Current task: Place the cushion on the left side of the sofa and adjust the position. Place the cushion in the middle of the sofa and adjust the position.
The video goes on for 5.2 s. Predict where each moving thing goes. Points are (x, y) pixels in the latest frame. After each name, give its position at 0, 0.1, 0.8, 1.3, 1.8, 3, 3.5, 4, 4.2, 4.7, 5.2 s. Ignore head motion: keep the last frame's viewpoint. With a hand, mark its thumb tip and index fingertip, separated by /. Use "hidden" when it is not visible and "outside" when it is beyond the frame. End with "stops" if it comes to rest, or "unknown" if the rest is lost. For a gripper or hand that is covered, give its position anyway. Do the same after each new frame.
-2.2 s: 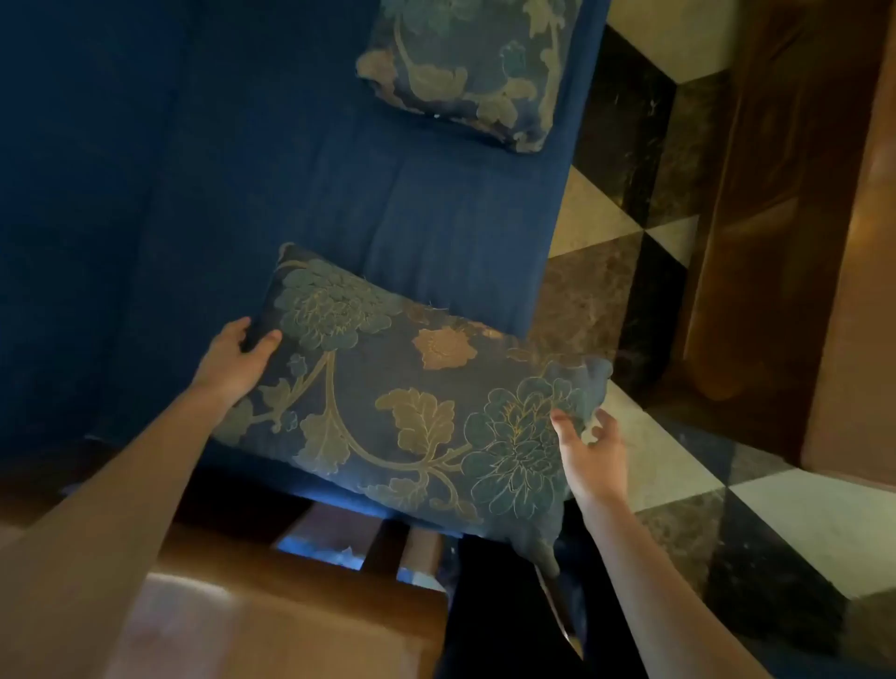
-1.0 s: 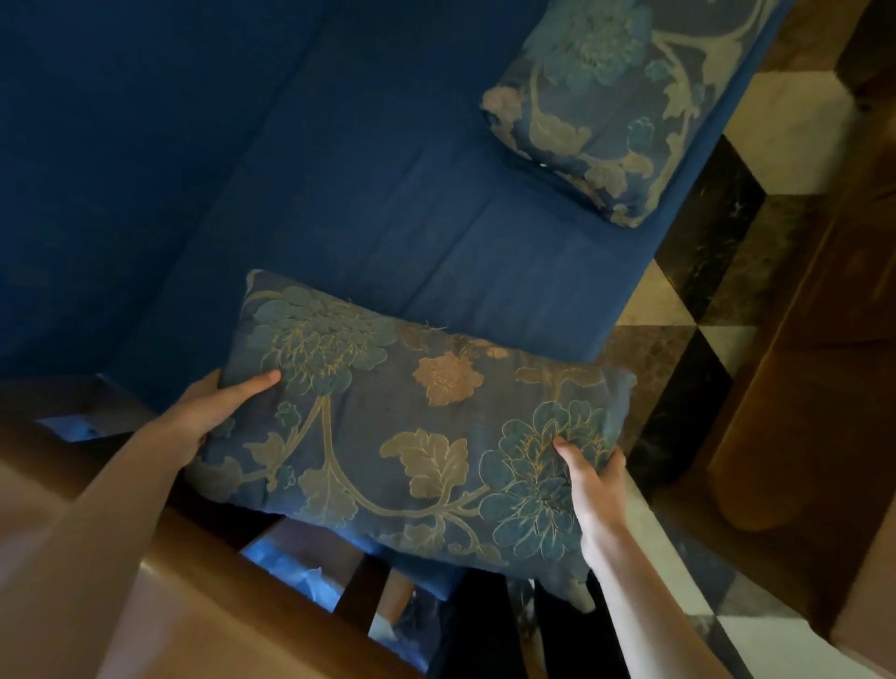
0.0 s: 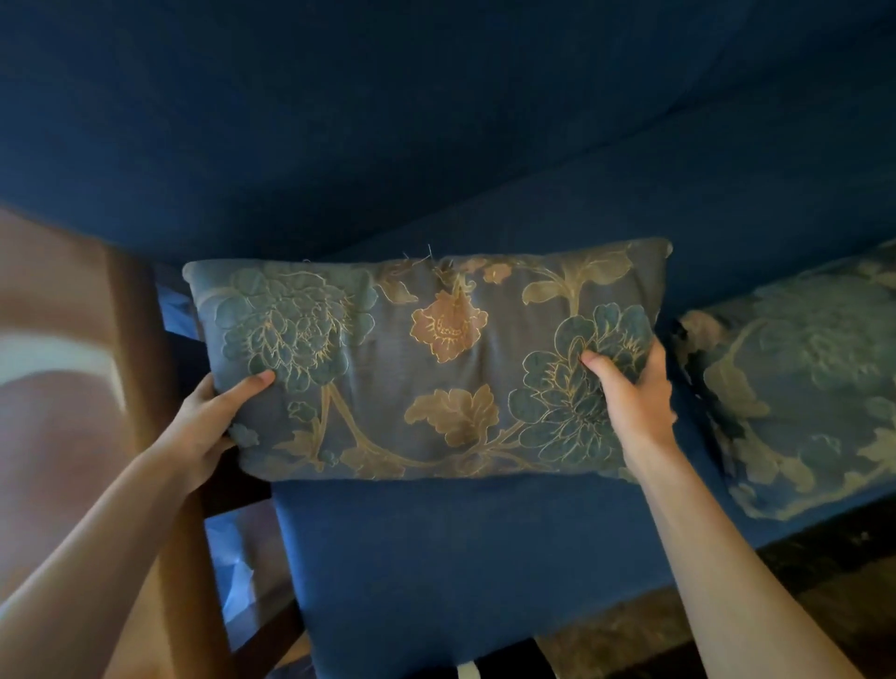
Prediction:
blue-grey floral cushion: (434, 371) (432, 345) (391, 264) stops
blue-grey floral cushion: (819, 378) (819, 378) (819, 378) (819, 378) (819, 378) (819, 378) (819, 378) (819, 378) (819, 378) (842, 367) (857, 292)
left hand: (270, 376)/(261, 363) (267, 368)/(254, 357) (240, 324)/(216, 317) (241, 310)/(210, 309) (254, 338)/(223, 331) (724, 350)/(695, 321) (875, 310)/(838, 285) outside/(845, 251) outside/(833, 241) outside/(840, 261) (887, 221)/(802, 217)
right hand: (588, 350)/(634, 325) (581, 322)/(631, 294) (495, 215)/(530, 175) (497, 210)/(530, 176) (515, 257)/(538, 233) outside outside outside outside outside outside

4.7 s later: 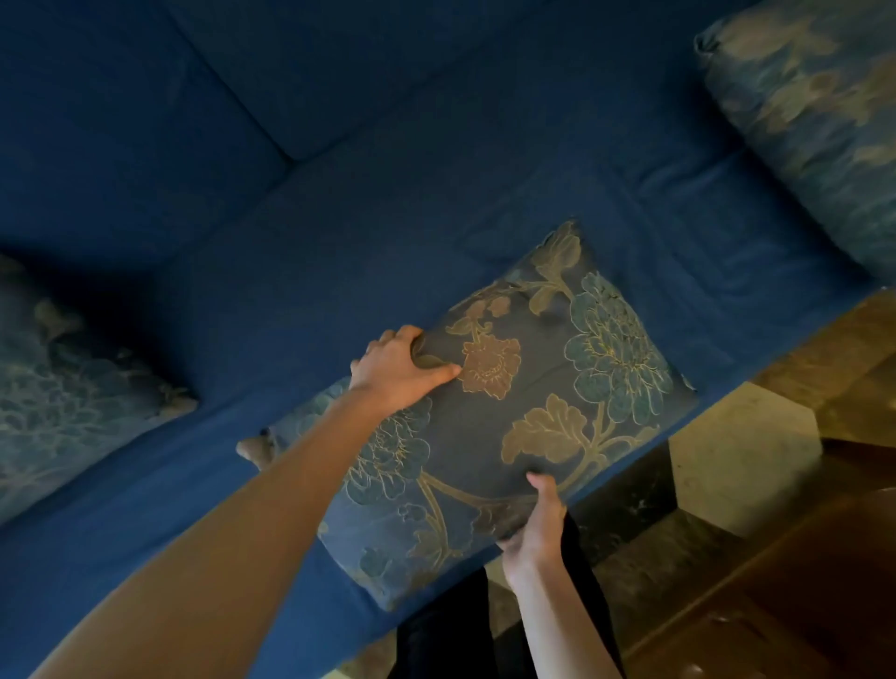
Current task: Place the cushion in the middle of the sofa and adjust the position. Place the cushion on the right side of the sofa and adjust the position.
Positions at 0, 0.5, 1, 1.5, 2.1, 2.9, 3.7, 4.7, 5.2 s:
blue-grey floral cushion: (479, 420) (442, 365) (370, 291) (337, 235) (311, 212) (290, 217) (274, 226) stops
left hand: (459, 365)/(421, 334) (372, 328)/(331, 318) (317, 348)/(304, 370) (324, 305)/(354, 314) (308, 265)/(342, 278) (299, 280)/(329, 302) (290, 280)/(281, 269) (729, 201)/(705, 182) (780, 137)/(764, 118)
right hand: (523, 474)/(530, 479) (496, 399)/(519, 387) (408, 266)/(427, 221) (241, 180)/(198, 119) (206, 156)/(151, 114) (190, 186)/(147, 138) (407, 217)/(405, 180) outside/(885, 145) outside

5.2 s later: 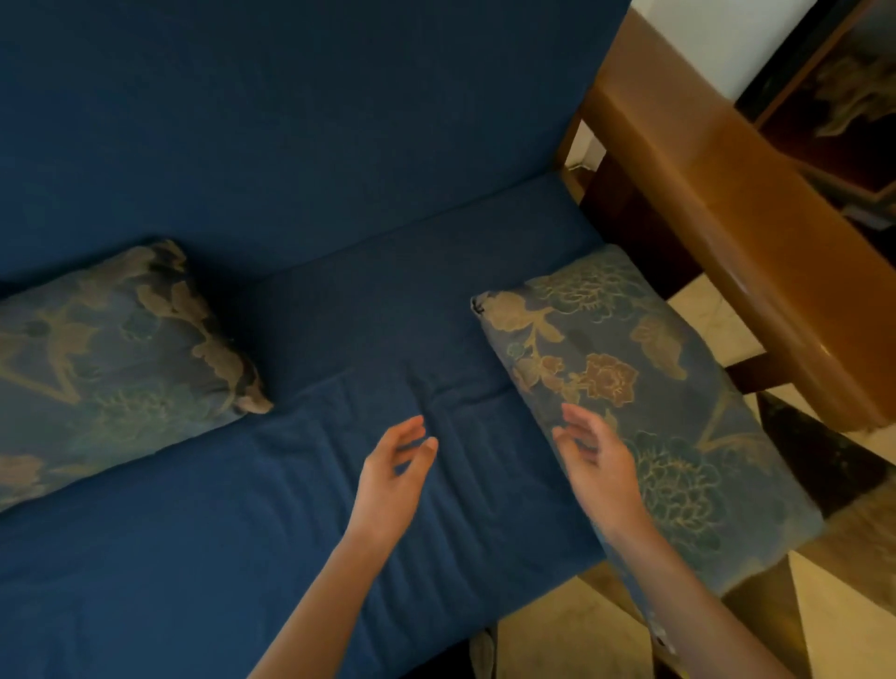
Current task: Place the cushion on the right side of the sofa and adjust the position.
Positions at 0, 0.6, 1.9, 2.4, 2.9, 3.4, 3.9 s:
blue-grey floral cushion: (641, 420) (641, 420) (538, 401) (476, 311) (429, 276) (402, 276) (398, 275)
left hand: (431, 441)/(427, 418) (547, 417)/(539, 397) (496, 429)/(484, 434) (456, 374)/(458, 375) (416, 323)/(421, 323) (392, 322)/(396, 313) (370, 332)/(379, 333)
right hand: (555, 429)/(558, 404) (678, 362)/(685, 344) (574, 339)/(589, 309) (442, 259)/(429, 222) (380, 220)/(357, 186) (337, 224)/(309, 196) (333, 221)/(316, 183)

